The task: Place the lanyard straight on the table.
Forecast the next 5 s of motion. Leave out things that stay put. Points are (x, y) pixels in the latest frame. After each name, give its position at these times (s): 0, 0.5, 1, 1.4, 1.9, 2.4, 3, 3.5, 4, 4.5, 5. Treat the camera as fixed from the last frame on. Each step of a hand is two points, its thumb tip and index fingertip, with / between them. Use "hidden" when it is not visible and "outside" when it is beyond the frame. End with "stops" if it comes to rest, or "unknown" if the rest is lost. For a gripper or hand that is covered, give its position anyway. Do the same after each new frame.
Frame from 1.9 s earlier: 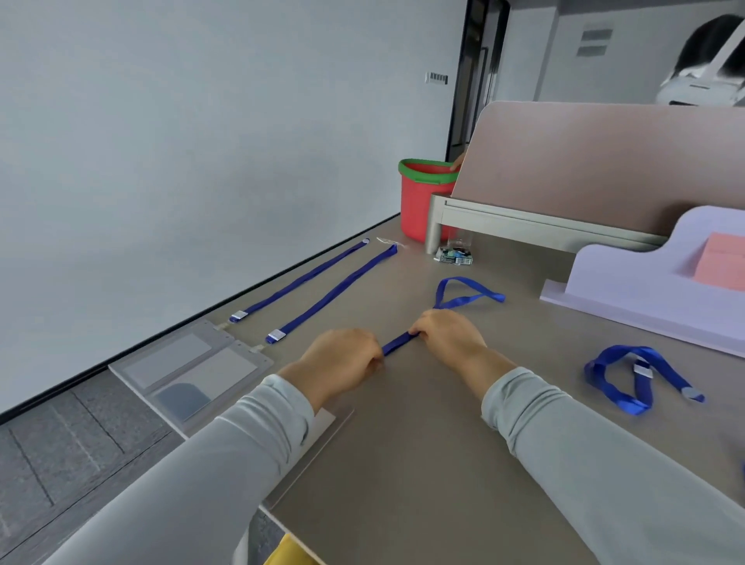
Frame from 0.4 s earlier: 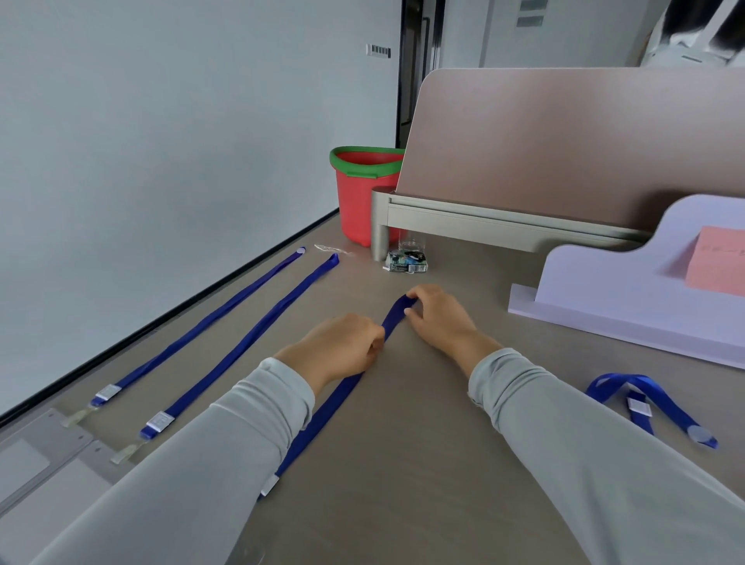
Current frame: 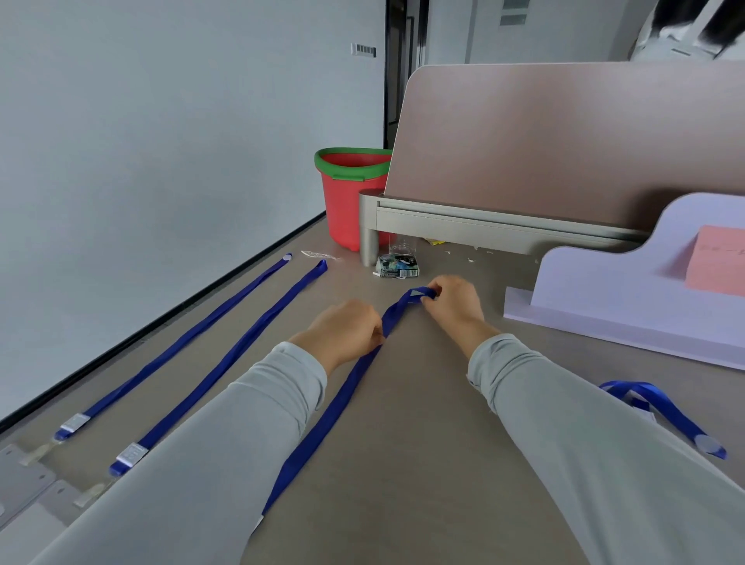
blue lanyard with attached badge holder: (362, 365) (362, 370) (353, 375) (349, 379) (352, 385) (339, 388) (313, 384) (318, 388) (319, 391) (312, 393) (295, 404)
left hand: (379, 334)/(373, 343) (385, 336)/(394, 330) (385, 335)/(397, 325) (385, 334)/(396, 314) (361, 315)/(365, 310) (350, 377)/(338, 376) (312, 402)/(320, 382) (321, 371)/(333, 363) (330, 369)/(340, 356) (322, 365)/(335, 344) (258, 393)/(272, 377)
right hand: (427, 296)/(426, 296) (423, 272)/(414, 271) (426, 267)/(425, 264) (416, 282)/(416, 271) (396, 277)/(391, 265) (373, 340)/(356, 334) (325, 336)/(335, 321) (342, 309)/(341, 303) (339, 296)/(344, 290) (330, 297)/(342, 276) (303, 350)/(308, 347)

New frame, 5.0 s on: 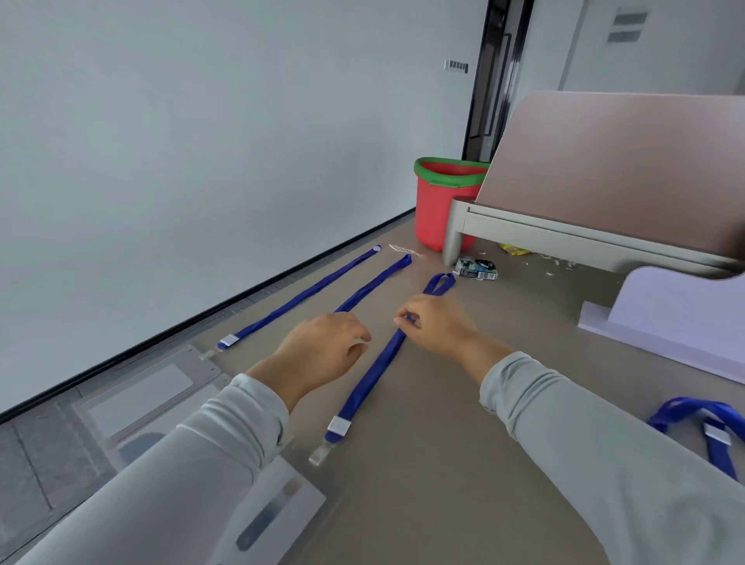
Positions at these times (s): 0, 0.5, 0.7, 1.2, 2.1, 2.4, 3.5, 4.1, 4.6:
blue lanyard with attached badge holder: (384, 359) (371, 380) (364, 390) (356, 381) (349, 375) (350, 373) (375, 340) (384, 331) (384, 332)
left hand: (367, 337)/(375, 330) (309, 466)/(327, 444) (311, 502)/(323, 448) (291, 490)/(295, 423) (283, 478)/(293, 421) (278, 470)/(293, 423) (357, 355)/(364, 356) (373, 342)/(376, 344) (369, 341)/(380, 340)
right hand: (397, 317)/(399, 317) (368, 364)/(395, 332) (348, 373)/(379, 334) (337, 369)/(376, 326) (330, 372)/(367, 322) (331, 371)/(367, 323) (385, 328)/(406, 305) (391, 302)/(407, 294) (409, 297)/(416, 288)

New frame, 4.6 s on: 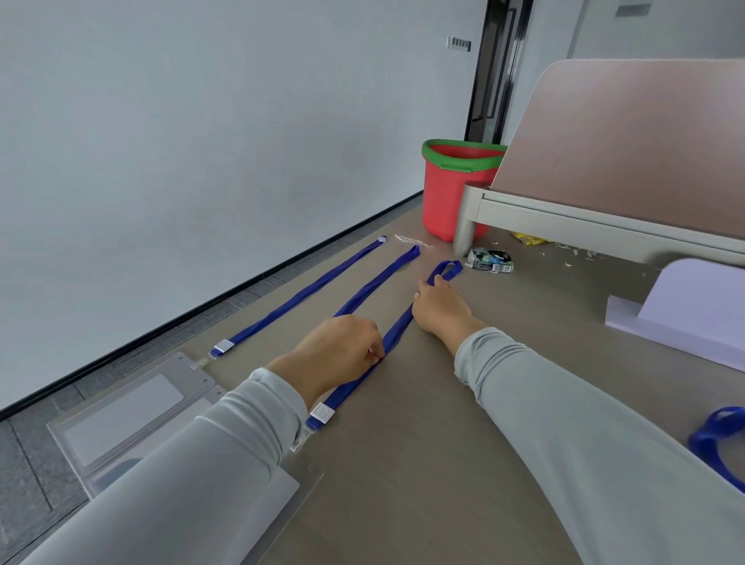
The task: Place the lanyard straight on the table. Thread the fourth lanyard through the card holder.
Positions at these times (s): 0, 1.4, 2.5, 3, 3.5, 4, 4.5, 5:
blue lanyard with attached badge holder: (393, 335) (422, 351) stops
left hand: (378, 348)/(390, 345) (458, 378)/(462, 358) outside outside outside outside outside outside
right hand: (419, 294)/(426, 284) (528, 317)/(515, 316) outside outside outside outside outside outside

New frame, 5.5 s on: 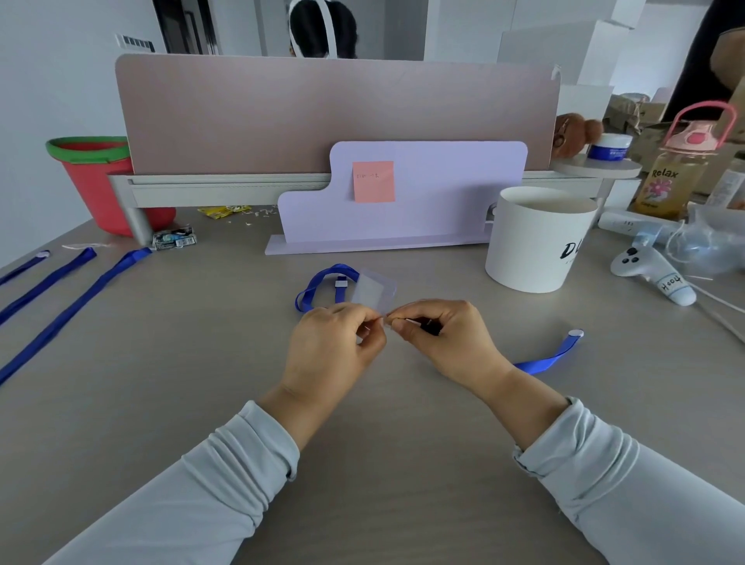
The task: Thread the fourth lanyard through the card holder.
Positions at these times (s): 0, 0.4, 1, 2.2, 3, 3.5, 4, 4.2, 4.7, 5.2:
blue lanyard with white clip: (325, 284) (325, 284) (325, 284) (325, 284) (325, 284) (323, 284) (321, 286) (313, 287) (344, 319) (363, 329)
blue lanyard with white clip: (538, 365) (537, 364) (539, 363) (542, 364) (560, 359) stops
clear card holder with white card: (368, 299) (365, 298) (366, 299) (433, 317) (280, 316) (271, 315) stops
left hand: (379, 319)/(378, 325) (377, 322)/(375, 332) (369, 317)/(378, 320) (446, 299)/(427, 289) (277, 288)/(273, 289) (270, 290)/(267, 292) (272, 295)/(269, 295) stops
right hand: (395, 322)/(386, 320) (394, 323)/(383, 321) (399, 318)/(391, 322) (562, 331)/(543, 331) (359, 312)/(350, 309) (369, 293)/(363, 292) (359, 298)/(374, 308) (345, 292)/(353, 294) (341, 277)/(347, 289) (349, 301)/(353, 300)

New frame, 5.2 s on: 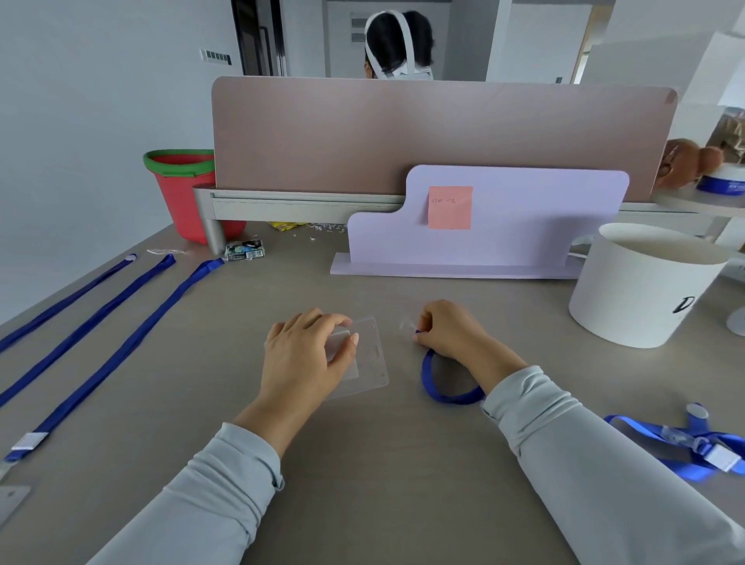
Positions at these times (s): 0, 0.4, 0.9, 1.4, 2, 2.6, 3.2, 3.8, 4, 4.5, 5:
blue lanyard with white clip: (445, 379) (457, 368) (464, 361) (491, 366) (500, 373) (425, 350) (421, 353) (414, 360) (413, 361) stops
left hand: (353, 334)/(348, 330) (368, 338)/(356, 318) (354, 333)/(341, 312) (354, 338)/(342, 315) (374, 364)/(357, 315) (369, 366)/(351, 315) (379, 366)/(342, 339) (375, 364)/(338, 350) (381, 357)/(376, 341) (371, 350)/(375, 349) (373, 351)/(377, 348)
right hand: (418, 336)/(423, 335) (433, 303)/(427, 309) (379, 373)/(377, 368) (404, 351)/(403, 361) (396, 353)/(391, 355) (395, 349)/(389, 352) (390, 353)/(382, 360) (380, 365)/(380, 367) (379, 369)/(379, 369) (381, 362)/(377, 362) (383, 357)/(381, 360)

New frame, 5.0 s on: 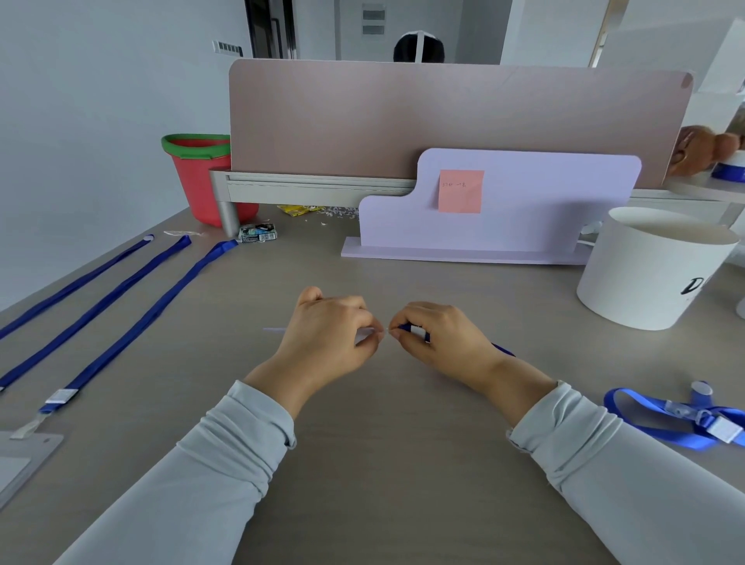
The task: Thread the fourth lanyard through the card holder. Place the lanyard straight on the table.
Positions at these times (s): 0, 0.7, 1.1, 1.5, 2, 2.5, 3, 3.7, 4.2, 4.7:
blue lanyard with white clip: (417, 332) (410, 320) (441, 310) (501, 328) (476, 310) (483, 312) (480, 305) (570, 307) (571, 331) (452, 295)
blue lanyard with white clip: (687, 418) (687, 418) (687, 418) (687, 418) (687, 418) (685, 409) outside hidden hidden hidden
clear card holder with white card: (347, 334) (331, 326) (313, 336) (406, 346) (544, 354) (563, 354) (572, 320) (549, 323) (533, 319) (340, 374)
left hand: (384, 321)/(388, 320) (370, 312)/(363, 317) (366, 291)/(359, 301) (450, 282)/(445, 303) (589, 290)/(579, 313) (603, 286)/(589, 310) (590, 249)/(583, 264) (562, 260)/(567, 279) (564, 250)/(567, 270) (394, 293)/(385, 298)
right hand: (394, 328)/(391, 332) (395, 328)/(406, 325) (424, 299)/(426, 308) (482, 301)/(483, 311) (647, 384)/(668, 342) (692, 420)/(668, 406) outside/(736, 203) (686, 202)/(674, 195) (566, 297)/(553, 272) (435, 275)/(417, 277)

